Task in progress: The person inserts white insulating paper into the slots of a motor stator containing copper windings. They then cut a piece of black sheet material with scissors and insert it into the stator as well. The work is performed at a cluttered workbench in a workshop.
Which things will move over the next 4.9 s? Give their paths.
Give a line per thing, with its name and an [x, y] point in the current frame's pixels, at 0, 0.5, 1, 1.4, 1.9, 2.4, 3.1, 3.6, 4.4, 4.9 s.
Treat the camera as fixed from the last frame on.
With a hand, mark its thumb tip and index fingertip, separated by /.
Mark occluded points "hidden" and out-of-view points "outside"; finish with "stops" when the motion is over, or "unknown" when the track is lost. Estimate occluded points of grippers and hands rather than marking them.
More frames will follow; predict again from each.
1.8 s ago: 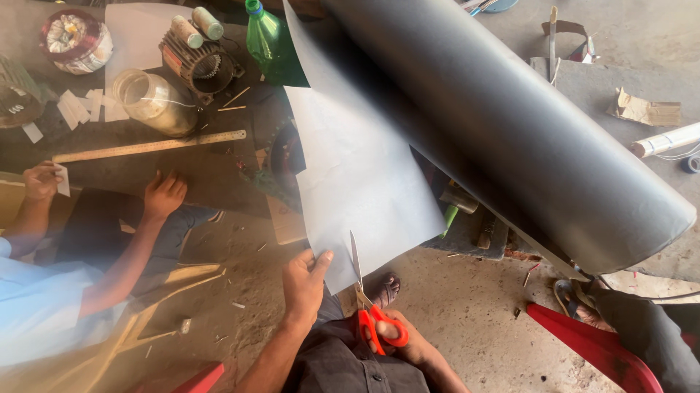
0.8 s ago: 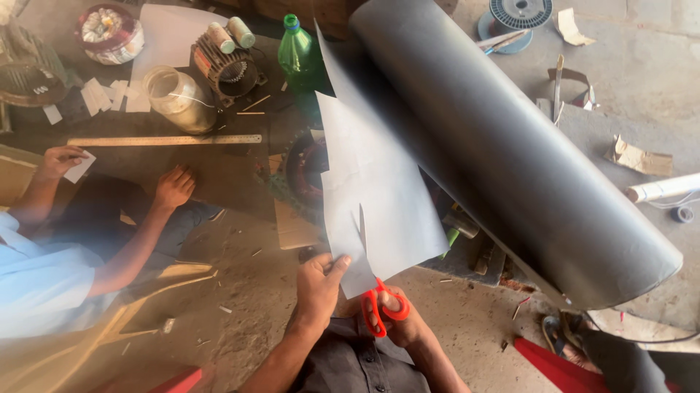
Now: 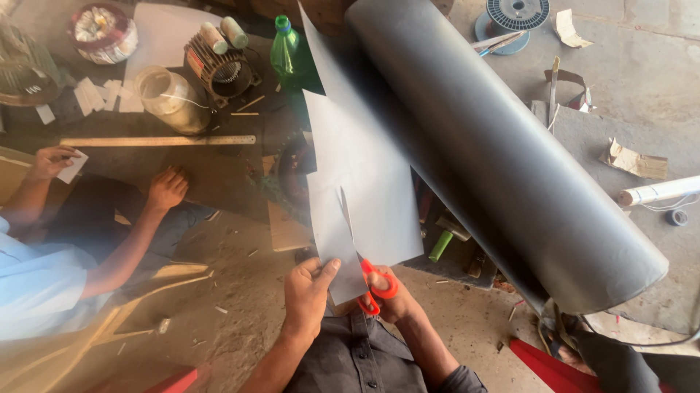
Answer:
orange-handled scissors: [366, 267] [364, 255] [362, 240] [358, 230] [358, 228] [438, 314] [271, 202] [270, 201] [170, 236] [102, 230]
small black sheet strip: hidden [337, 240] [339, 246] [338, 244] [338, 247] [335, 258] [344, 275] [338, 280] [313, 287] [265, 250]
large roll of black sheet: [498, 153] [498, 154] [497, 153] [497, 152] [497, 153] [497, 157] [478, 149] [477, 142] stops
left hand: [335, 261]/[339, 267] [338, 265]/[344, 267] [339, 269]/[344, 269] [340, 268]/[345, 268] [343, 267]/[344, 271] [339, 255]/[336, 257] [305, 263]/[304, 267] [204, 164]/[199, 167] [181, 187]/[174, 188] [184, 249]/[180, 247]
right hand: [374, 268]/[356, 285] [360, 257]/[341, 263] [355, 237]/[337, 246] [352, 232]/[334, 236] [346, 231]/[330, 235] [430, 317]/[416, 320] [310, 226]/[267, 241] [303, 219]/[264, 227] [176, 285]/[186, 284] [135, 275]/[149, 279]

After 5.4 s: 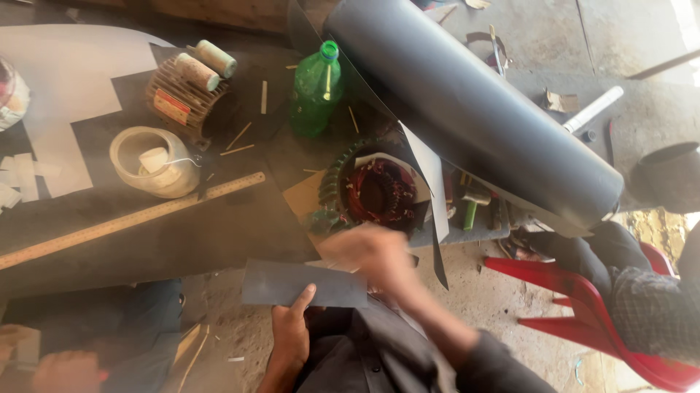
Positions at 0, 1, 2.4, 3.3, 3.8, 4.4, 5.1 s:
orange-handled scissors: [204, 336] [176, 280] hidden hidden hidden hidden hidden
small black sheet strip: [304, 285] [416, 208] [384, 180] [393, 188] [386, 182] [399, 193] [398, 195]
left hand: [311, 283]/[314, 281] [412, 218]/[395, 204] [362, 181]/[359, 187] [365, 185]/[364, 187] [366, 180]/[364, 184] [384, 184]/[381, 187] [385, 189]/[381, 190]
right hand: [338, 257]/[329, 240] [430, 195]/[419, 182] [408, 195]/[398, 181] [406, 203]/[408, 201] [401, 196]/[396, 183] [411, 204]/[409, 204] [409, 203]/[406, 208]

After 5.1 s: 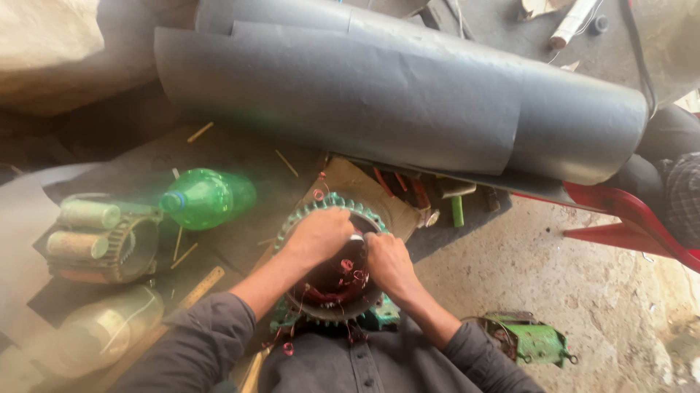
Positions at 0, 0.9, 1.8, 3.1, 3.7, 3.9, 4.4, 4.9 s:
small black sheet strip: [357, 236] [327, 230] [343, 229] [356, 242] [354, 239] [364, 238] [359, 242] [351, 268]
left hand: [341, 234]/[338, 235] [318, 233]/[317, 238] [320, 233]/[322, 232] [348, 237]/[351, 236] [341, 234]/[355, 233] [348, 231]/[349, 233] [343, 237]/[355, 235] [352, 261]/[356, 246]
right hand: [371, 245]/[370, 248] [337, 234]/[333, 230] [362, 237]/[357, 229] [366, 250]/[365, 251] [368, 257]/[373, 251] [374, 255]/[379, 249] [363, 289]/[373, 254] [335, 317]/[348, 289]

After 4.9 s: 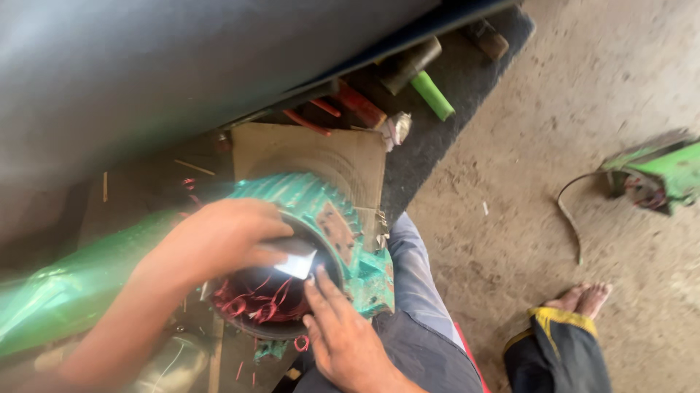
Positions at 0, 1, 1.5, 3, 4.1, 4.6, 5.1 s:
small black sheet strip: [297, 260] [298, 247] [267, 237] [266, 220] [287, 205] [297, 204] [272, 226]
left hand: [283, 258]/[288, 231] [300, 242]/[297, 232] [254, 236]/[262, 221] [238, 247]/[245, 231] [243, 251]/[238, 230] [260, 244]/[264, 229] [240, 262]/[230, 236]
right hand: [308, 323]/[310, 283] [324, 308]/[325, 283] [305, 265]/[284, 246] [294, 235]/[286, 217] [339, 210]/[337, 199] [342, 224]/[340, 214] [319, 212]/[320, 191]

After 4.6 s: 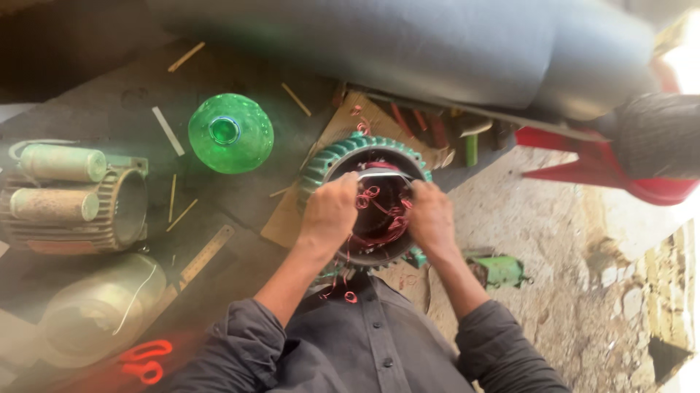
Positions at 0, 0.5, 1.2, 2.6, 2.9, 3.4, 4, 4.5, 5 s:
small black sheet strip: [382, 174] [398, 178] [365, 171] [409, 133] [422, 139] stops
white insulating paper piece: hidden [418, 188] hidden [379, 167] [405, 163] [403, 200] [446, 211] [507, 239] [397, 274]
left hand: [348, 188]/[354, 179] [347, 192]/[366, 167] [347, 190]/[355, 170] [349, 174]/[348, 160] [366, 166]/[368, 158] [383, 189]/[385, 153] [467, 207]/[449, 178] [501, 181]/[493, 188] [382, 186]/[385, 172]
right hand: [417, 199]/[415, 193] [431, 181]/[432, 169] [375, 167]/[367, 164] [414, 143]/[416, 135] [407, 169]/[404, 131] [420, 182]/[417, 175] [473, 184]/[464, 177] [498, 227]/[503, 172] [410, 254]/[410, 223]

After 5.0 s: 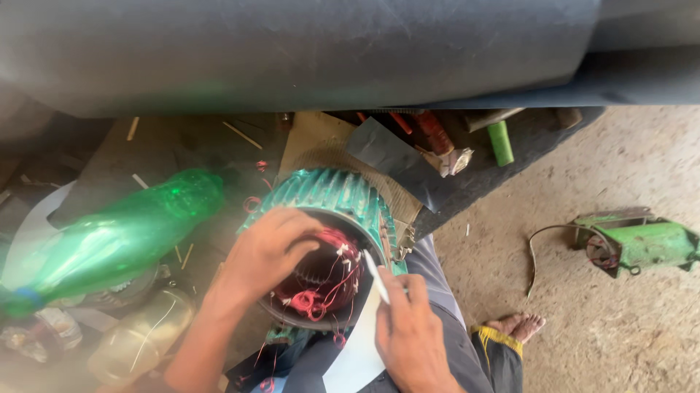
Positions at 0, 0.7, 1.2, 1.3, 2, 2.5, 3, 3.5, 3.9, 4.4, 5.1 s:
white insulating paper piece: [364, 333] [347, 322] [349, 325] [349, 329] [349, 328] [346, 327] [356, 328] [350, 328] [353, 319] [356, 306] [374, 298]
left hand: [317, 245]/[317, 228] [316, 246]/[323, 228] [329, 243]/[347, 230] [331, 240]/[347, 230] [328, 238]/[345, 228] [329, 243]/[343, 232] [326, 242]/[341, 235] [346, 268]/[358, 259] [344, 254]/[339, 251] [337, 236]/[337, 232] [358, 223]/[358, 224]
right hand: [383, 309]/[383, 270] [369, 293]/[370, 260] [370, 300]/[379, 263] [372, 300]/[376, 262] [370, 294]/[373, 260] [372, 302]/[373, 263] [380, 295]/[370, 260] [371, 286]/[374, 263] [367, 266]/[370, 252] [369, 254]/[363, 226] [381, 249]/[373, 231]

